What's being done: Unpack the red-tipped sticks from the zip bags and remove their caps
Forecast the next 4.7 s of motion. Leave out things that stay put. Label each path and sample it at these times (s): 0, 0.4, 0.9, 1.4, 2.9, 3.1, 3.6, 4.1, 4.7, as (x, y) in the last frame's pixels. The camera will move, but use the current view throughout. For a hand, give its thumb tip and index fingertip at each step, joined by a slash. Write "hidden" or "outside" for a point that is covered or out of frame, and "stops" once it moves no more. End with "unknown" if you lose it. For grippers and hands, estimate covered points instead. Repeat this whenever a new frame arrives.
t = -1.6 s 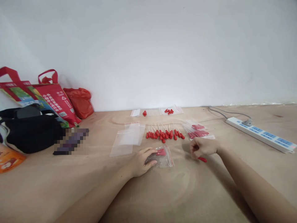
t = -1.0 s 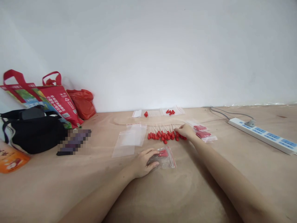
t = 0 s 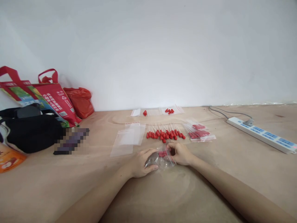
clear zip bag: (160, 160) (161, 160) (161, 161) (157, 162) (124, 137) (124, 140) (123, 143) stops
clear zip bag: (194, 127) (194, 127) (194, 127) (194, 127) (188, 127) (167, 152) (163, 164) (157, 166) (155, 169)
red-tipped stick: (162, 154) (170, 155) (186, 140) (184, 131) hidden hidden hidden hidden hidden
left hand: (157, 168)/(160, 151) (157, 169)/(159, 153) (156, 169)/(161, 156) (151, 154)/(150, 152) (128, 136)/(127, 133) (132, 137)/(131, 134) (155, 164)/(156, 148) (157, 158)/(161, 150) (163, 155)/(163, 158)
right hand: (165, 158)/(168, 155) (171, 162)/(171, 156) (188, 140)/(188, 138) (183, 131)/(180, 129) (203, 121)/(203, 125) (177, 135)/(180, 141) (170, 159)/(168, 151) (164, 159)/(166, 148) (161, 163)/(165, 148)

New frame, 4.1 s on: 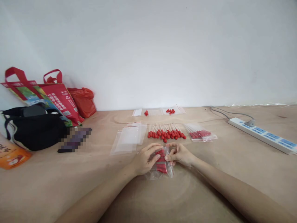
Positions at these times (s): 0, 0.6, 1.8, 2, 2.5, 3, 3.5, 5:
clear zip bag: (159, 165) (156, 168) (154, 167) (154, 168) (152, 170) (158, 164) (159, 159) (159, 161)
bunch of red-tipped sticks: hidden hidden hidden hidden hidden hidden (162, 155) (174, 151)
left hand: (158, 157)/(163, 149) (165, 154)/(164, 157) (161, 155)/(162, 158) (163, 156)/(162, 161) (160, 154)/(163, 156) (156, 170)/(161, 155) (157, 164)/(161, 152) (155, 163)/(160, 154)
right hand: (165, 157)/(167, 147) (163, 162)/(166, 148) (168, 158)/(166, 161) (168, 159)/(168, 163) (170, 161)/(172, 165) (168, 162)/(166, 161) (166, 166)/(164, 153) (174, 155)/(173, 151)

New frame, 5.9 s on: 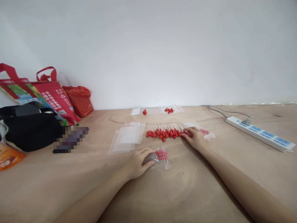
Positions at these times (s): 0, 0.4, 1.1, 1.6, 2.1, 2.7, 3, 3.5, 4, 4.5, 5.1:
clear zip bag: (158, 159) (158, 159) (159, 159) (159, 159) (159, 160) (159, 160) (159, 160) (159, 160) (158, 162) (154, 164) (127, 138)
bunch of red-tipped sticks: (161, 157) (161, 157) (163, 158) (171, 150) (192, 125) (183, 133) (184, 133) hidden hidden hidden hidden
red-tipped stick: (159, 152) (159, 152) (159, 152) (159, 152) (159, 152) (159, 152) (159, 152) (168, 150) (187, 127) (183, 132) hidden
left hand: (152, 162)/(156, 153) (152, 162)/(156, 152) (154, 163)/(157, 152) (154, 164)/(157, 152) (153, 164)/(157, 152) (153, 164)/(157, 153) (153, 164)/(157, 152) (155, 169)/(158, 152) (152, 158)/(156, 156) (148, 155)/(146, 156) (120, 138)/(123, 136)
right hand: (183, 133)/(183, 131) (173, 149)/(173, 148) (166, 163)/(168, 155) (173, 154)/(175, 148) (193, 127)/(195, 126) (183, 135)/(181, 135) (168, 154)/(168, 153) (168, 152)/(170, 151) (187, 130)/(190, 129) (182, 132)/(181, 131) (204, 131)/(207, 134)

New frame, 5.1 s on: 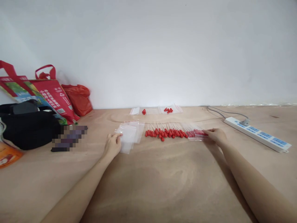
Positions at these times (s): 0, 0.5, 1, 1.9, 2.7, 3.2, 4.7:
clear zip bag: (126, 138) (122, 141) (119, 145) stops
clear zip bag: (197, 131) (196, 123) (164, 166) (159, 160) (152, 163) (149, 164) (152, 169)
left hand: (119, 138)/(122, 135) (124, 136)/(123, 132) (154, 167)/(159, 152) (155, 158)/(153, 154) (163, 153)/(163, 154) (158, 151)/(160, 154) (162, 156)/(158, 160)
right hand: (203, 131)/(205, 134) (206, 120)/(206, 124) (164, 153)/(165, 151) (167, 158)/(168, 145) (162, 161)/(165, 145) (166, 155)/(163, 155) (166, 160)/(164, 161)

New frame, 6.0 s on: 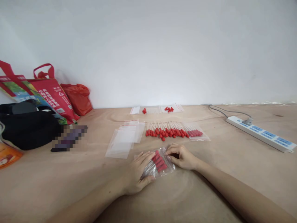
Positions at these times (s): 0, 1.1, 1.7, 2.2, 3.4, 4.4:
bunch of red-tipped sticks: (156, 156) (164, 157) (172, 146) (183, 120) hidden hidden
bunch of red-tipped sticks: (161, 166) (161, 166) (161, 166) (161, 166) (161, 166) (160, 160)
left hand: (153, 178)/(156, 154) (155, 171)/(159, 153) (154, 169)/(157, 153) stops
right hand: (169, 157)/(165, 158) (168, 170)/(167, 160) (175, 150)/(174, 144) (184, 124)/(185, 120) (172, 144)/(171, 144) (164, 166)/(164, 157)

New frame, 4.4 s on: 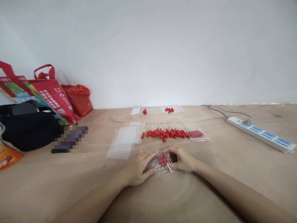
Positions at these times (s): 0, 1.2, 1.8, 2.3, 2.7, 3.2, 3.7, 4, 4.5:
clear zip bag: (160, 163) (160, 163) (156, 167) (145, 168) (127, 140) (123, 145) (117, 148) stops
bunch of red-tipped sticks: (162, 160) (168, 161) (180, 149) (184, 128) (162, 126) (161, 130) hidden hidden hidden
left hand: (155, 170)/(158, 153) (155, 170)/(158, 153) (149, 156)/(149, 154) (139, 153)/(146, 153) (122, 140)/(121, 134) (123, 141)/(122, 135) (148, 137)/(149, 133) (164, 131)/(160, 127) (147, 127)/(146, 123)
right hand: (166, 167)/(165, 158) (170, 166)/(171, 161) (182, 151)/(180, 148) (187, 129)/(187, 128) (160, 128)/(159, 126) (153, 135)/(156, 129) (191, 134)/(191, 134) (202, 130)/(204, 130) (198, 132)/(202, 136)

